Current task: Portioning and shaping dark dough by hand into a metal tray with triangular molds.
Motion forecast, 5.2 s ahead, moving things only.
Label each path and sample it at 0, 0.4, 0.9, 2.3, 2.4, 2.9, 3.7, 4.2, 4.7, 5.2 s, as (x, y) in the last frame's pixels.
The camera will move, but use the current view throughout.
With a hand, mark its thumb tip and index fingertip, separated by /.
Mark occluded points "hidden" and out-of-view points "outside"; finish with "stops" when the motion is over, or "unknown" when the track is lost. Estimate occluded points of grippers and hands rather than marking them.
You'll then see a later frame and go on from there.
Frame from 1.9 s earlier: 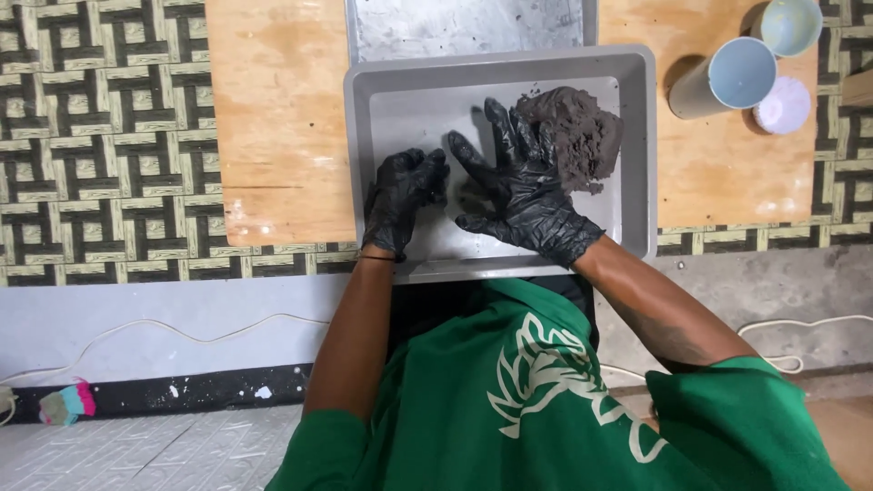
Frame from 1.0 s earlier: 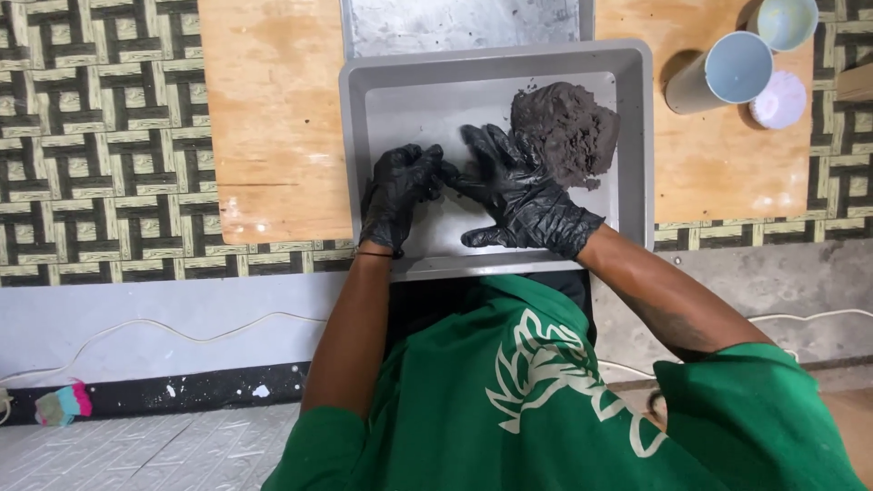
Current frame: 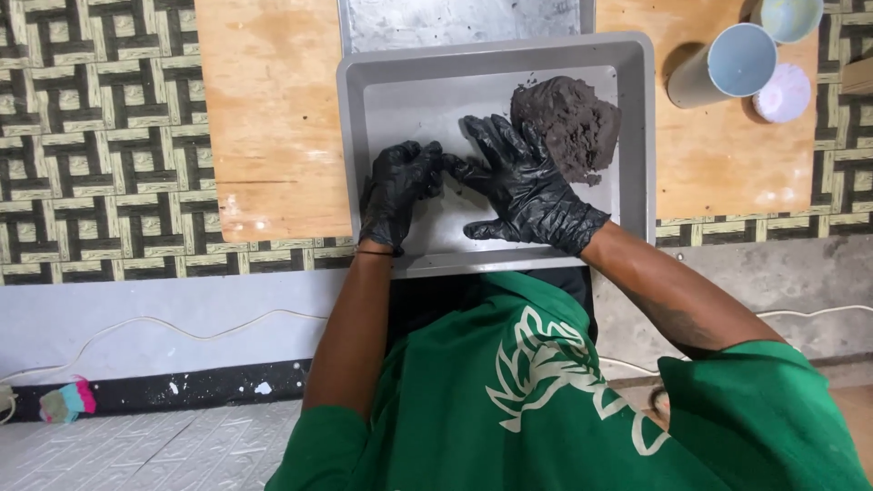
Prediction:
left hand: (434, 146)/(437, 166) (461, 181)/(456, 181) (460, 183)/(457, 182) (449, 159)/(449, 178) (449, 158)/(448, 175) (451, 152)/(449, 165) (445, 163)/(444, 168) stops
right hand: (458, 240)/(443, 163) (466, 179)/(471, 140) (467, 166)/(470, 156) (461, 224)/(444, 150) (460, 224)/(444, 148) (453, 234)/(440, 178) (445, 213)/(448, 145) (456, 219)/(445, 151) (459, 226)/(447, 164) (455, 223)/(444, 166)

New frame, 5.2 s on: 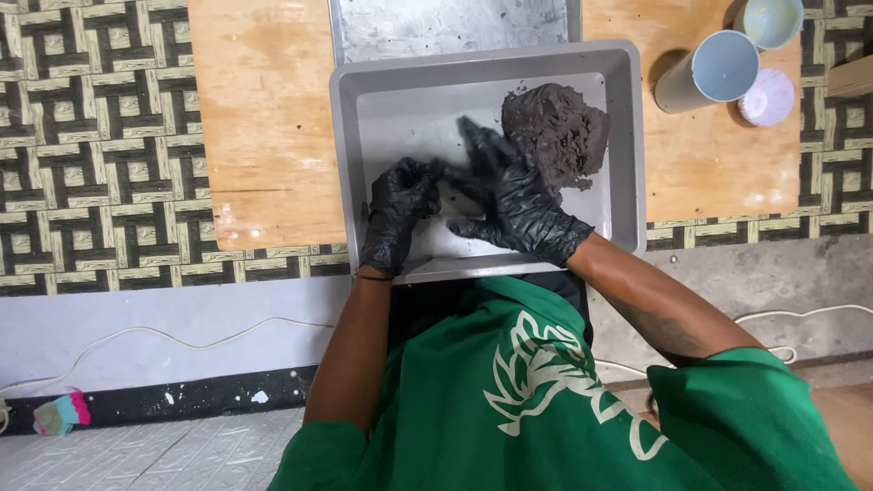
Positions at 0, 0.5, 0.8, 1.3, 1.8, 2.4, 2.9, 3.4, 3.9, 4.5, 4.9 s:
small bell-shaped dark dough piece: hidden (464, 180) (462, 178) (455, 172) (456, 176) (469, 159) stops
bell-shaped metal cookie cutter: hidden (460, 183) (460, 181) (454, 175) (454, 180) (465, 164) stops
left hand: (431, 171)/(432, 173) (457, 185)/(446, 169) (454, 188)/(446, 175) (455, 183)/(441, 168) (443, 193)/(432, 181) (450, 200)/(453, 183) (424, 182)/(422, 149) (468, 177)/(464, 137) (477, 168)/(459, 147) (472, 178)/(460, 155) (465, 164)/(455, 146)
right hand: (446, 227)/(434, 171) (465, 197)/(486, 198) (463, 197)/(475, 181) (471, 197)/(464, 155) (469, 215)/(474, 164) (473, 232)/(473, 159) (448, 219)/(447, 164) (493, 149)/(493, 152) (467, 172)/(489, 154) (477, 167)/(488, 156) (475, 173)/(484, 162)

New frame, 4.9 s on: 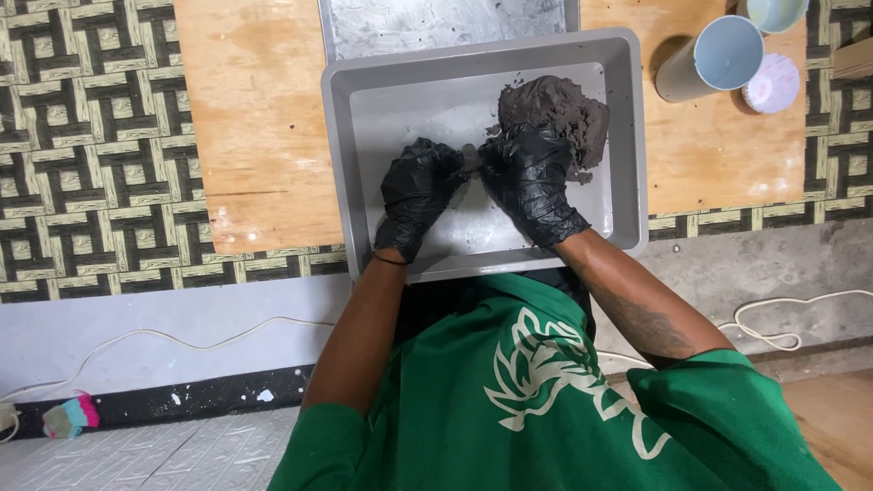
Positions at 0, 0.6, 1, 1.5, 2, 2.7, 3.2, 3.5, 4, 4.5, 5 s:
left hand: (464, 163)/(453, 146) (473, 167)/(451, 151) (469, 176)/(455, 156) (471, 172)/(458, 157) (473, 166)/(455, 153) (469, 167)/(452, 164) (469, 174)/(449, 160) (478, 172)/(449, 142) (476, 189)/(463, 172) (478, 196)/(470, 164) (487, 195)/(471, 151)
right hand: (474, 172)/(483, 161) (481, 150)/(492, 151) (477, 151)/(495, 149) (476, 159)/(483, 148) (476, 162)/(479, 140) (473, 155)/(476, 152) (469, 166)/(473, 145) (468, 150)/(475, 112) (460, 163)/(456, 120) (464, 175)/(461, 130) (470, 181)/(465, 144)

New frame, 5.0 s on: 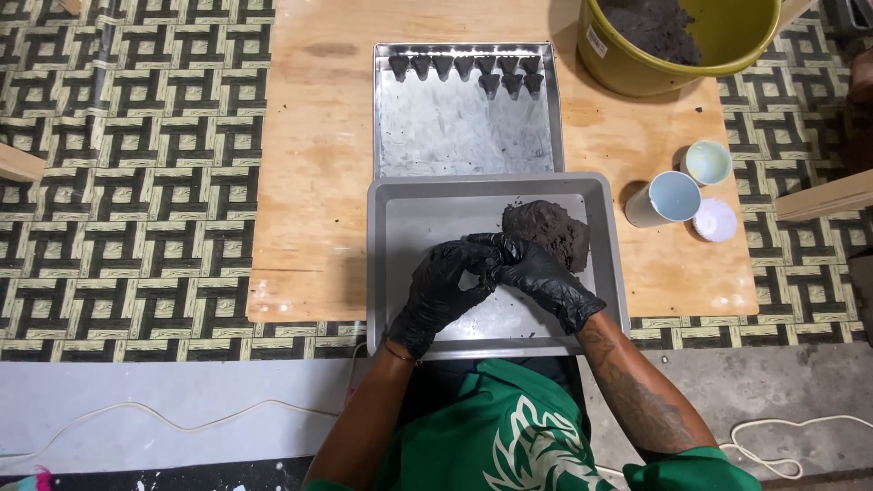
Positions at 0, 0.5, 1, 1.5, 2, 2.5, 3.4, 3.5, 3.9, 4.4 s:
right hand: (482, 272)/(479, 244) (487, 272)/(486, 253) (494, 269)/(496, 260) (484, 276)/(488, 268) (485, 269)/(487, 264) (485, 255)/(481, 229) (474, 271)/(473, 245) (471, 271)/(473, 247) (485, 252)/(478, 244) (499, 238)/(481, 238)

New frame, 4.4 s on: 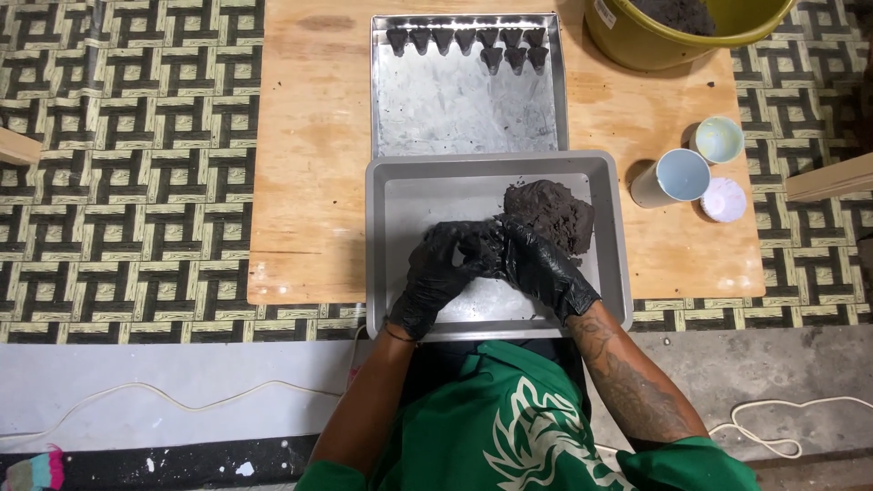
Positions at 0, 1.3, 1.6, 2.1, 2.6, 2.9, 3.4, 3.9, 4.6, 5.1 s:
small bell-shaped dark dough piece: (480, 250) (489, 256) (492, 254) (490, 249) (483, 244) (463, 150) hidden hidden (458, 94) (461, 85)
left hand: (488, 258)/(471, 237) (491, 241)/(455, 183) (493, 237)/(469, 189) (495, 248)/(492, 217) (501, 252)/(498, 192) (483, 151)/(478, 91) (449, 32)/outside (459, 54)/(460, 7) (489, 144)/(465, 109) (509, 129)/(468, 99)
right hand: (500, 218)/(481, 219) (515, 227)/(482, 217) (511, 222)/(486, 210) (499, 224)/(480, 211) (534, 228)/(492, 214) (517, 199)/(501, 209) (509, 222)/(473, 234) (498, 222)/(476, 224) (516, 219)/(497, 214) (513, 212)/(496, 204)

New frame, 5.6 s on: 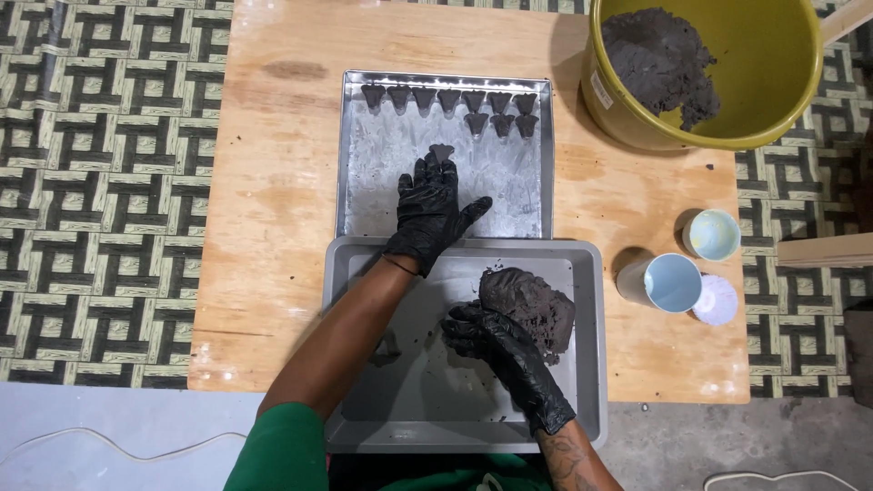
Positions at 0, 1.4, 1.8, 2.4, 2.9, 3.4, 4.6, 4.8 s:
small bell-shaped dark dough piece: (441, 153) (448, 122) stops
left hand: (488, 203)/(449, 162) (486, 175)/(456, 129) (484, 177)/(458, 131) (480, 187)/(459, 138) (480, 187)/(455, 138) (491, 197)/(502, 150) (495, 205)/(515, 157) (495, 208)/(519, 152)

